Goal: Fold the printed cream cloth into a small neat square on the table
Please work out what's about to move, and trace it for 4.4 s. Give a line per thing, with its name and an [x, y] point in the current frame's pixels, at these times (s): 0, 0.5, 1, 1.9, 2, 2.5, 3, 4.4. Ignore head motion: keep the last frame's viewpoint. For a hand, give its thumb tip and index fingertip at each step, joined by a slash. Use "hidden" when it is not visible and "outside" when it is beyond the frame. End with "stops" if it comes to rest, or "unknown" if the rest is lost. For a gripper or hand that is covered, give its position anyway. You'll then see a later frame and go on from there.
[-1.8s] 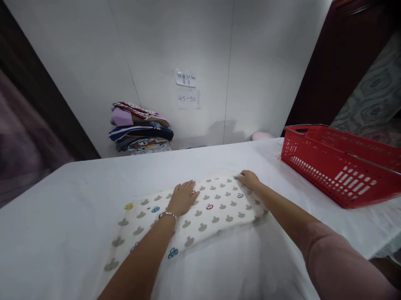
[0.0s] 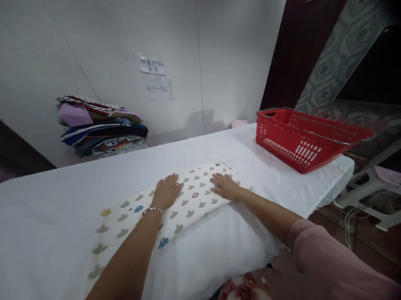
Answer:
left hand: [181, 185]/[178, 177] [182, 187]/[177, 178] [170, 242]/[175, 220] outside/[109, 259] [100, 272]/[106, 245] [130, 211]/[112, 210] [130, 210]/[111, 208] [141, 205]/[128, 199]
right hand: [212, 190]/[210, 181] [222, 188]/[220, 178] [222, 190]/[218, 182] [199, 228]/[188, 218] [198, 230]/[188, 218] [199, 229]/[188, 218] [181, 200]/[177, 187] [211, 172]/[212, 165]

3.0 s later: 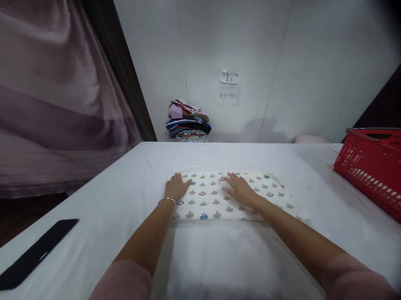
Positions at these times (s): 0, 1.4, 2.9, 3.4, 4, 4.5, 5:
cream printed cloth: [224, 197] [224, 197] [226, 198] [226, 196] [229, 193] [232, 191] [229, 182]
left hand: [190, 180]/[180, 174] [196, 180]/[189, 172] [175, 185]/[169, 184] [177, 179]/[173, 185] [187, 175]/[185, 180] [190, 172]/[183, 172] [185, 170]/[178, 166]
right hand: [226, 190]/[224, 179] [259, 179]/[261, 172] unknown

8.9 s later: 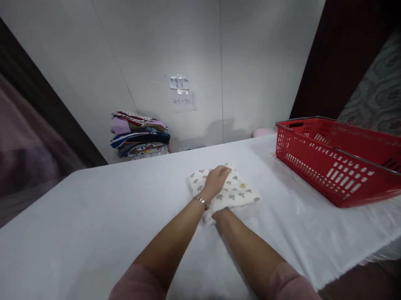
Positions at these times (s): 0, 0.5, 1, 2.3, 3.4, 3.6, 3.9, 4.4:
cream printed cloth: [227, 187] [222, 192] [221, 191] [221, 194] [189, 207] [187, 209] [187, 214] [185, 213]
left hand: [229, 173]/[230, 173] [211, 198]/[212, 189] [223, 210]/[221, 196] [206, 206]/[195, 194] [168, 197]/[163, 190] [164, 197]/[161, 191] [178, 234]/[180, 228] [186, 229]/[188, 228]

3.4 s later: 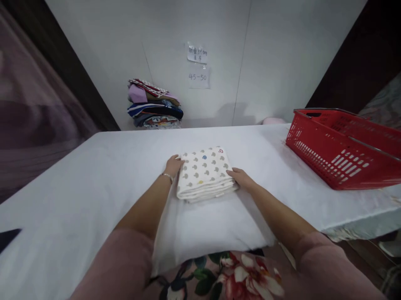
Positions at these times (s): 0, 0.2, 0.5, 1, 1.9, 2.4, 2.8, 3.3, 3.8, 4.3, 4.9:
left hand: [187, 162]/[182, 156] [185, 161]/[181, 156] [199, 187]/[200, 183] [205, 184]/[206, 185] [206, 193]/[207, 186] [204, 189]/[204, 191] [205, 193]/[206, 192] [200, 193]/[205, 193] [192, 194]/[190, 191] [177, 197]/[176, 189] [176, 195]/[181, 190]
right hand: [227, 171]/[226, 173] [232, 173]/[230, 174] [236, 176]/[235, 175] [231, 183]/[231, 177] [227, 190]/[222, 182] [227, 190]/[221, 188] [225, 196]/[220, 191] stops

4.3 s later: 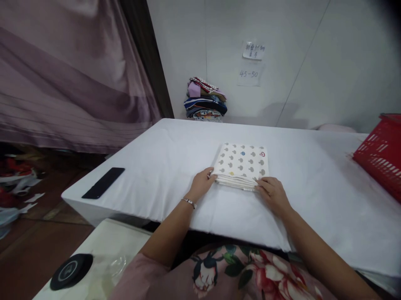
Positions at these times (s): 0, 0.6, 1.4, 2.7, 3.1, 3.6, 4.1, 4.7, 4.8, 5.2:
left hand: [215, 175]/[214, 169] [215, 173]/[219, 171] [218, 166]/[215, 169] [240, 176]/[245, 176] [241, 182]/[243, 183] [239, 184]/[241, 180] [231, 181]/[234, 178] [233, 182]/[235, 181] [234, 183]/[235, 181] [234, 176]/[231, 180]
right hand: [258, 187]/[255, 183] [259, 186]/[255, 184] [269, 175]/[271, 184] [258, 181]/[253, 178] [259, 186]/[253, 183] [263, 188]/[253, 182] [265, 186]/[253, 180] [269, 188]/[258, 184] [266, 186]/[257, 184] [235, 183]/[235, 171]

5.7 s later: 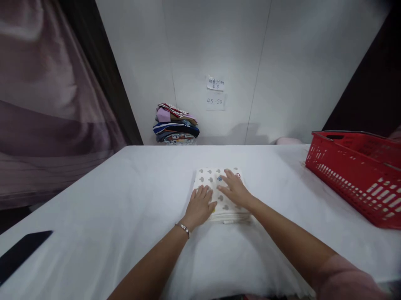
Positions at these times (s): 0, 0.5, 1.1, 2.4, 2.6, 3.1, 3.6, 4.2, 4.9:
cream printed cloth: [221, 193] [221, 193] [221, 193] [222, 193] [231, 191] [236, 186] stops
left hand: [214, 203]/[213, 191] [216, 191]/[213, 184] [214, 180]/[209, 172] [205, 205]/[199, 200] [226, 213]/[219, 203] [212, 202]/[214, 198] [218, 204]/[223, 200] [220, 206]/[224, 207] [236, 221]/[242, 206]
right hand: [220, 188]/[219, 177] [225, 182]/[228, 172] [223, 180]/[227, 171] [242, 202]/[241, 188] [254, 189]/[251, 180] [235, 217]/[230, 202] [249, 219]/[239, 206] [251, 219]/[239, 211] [268, 186]/[264, 179]

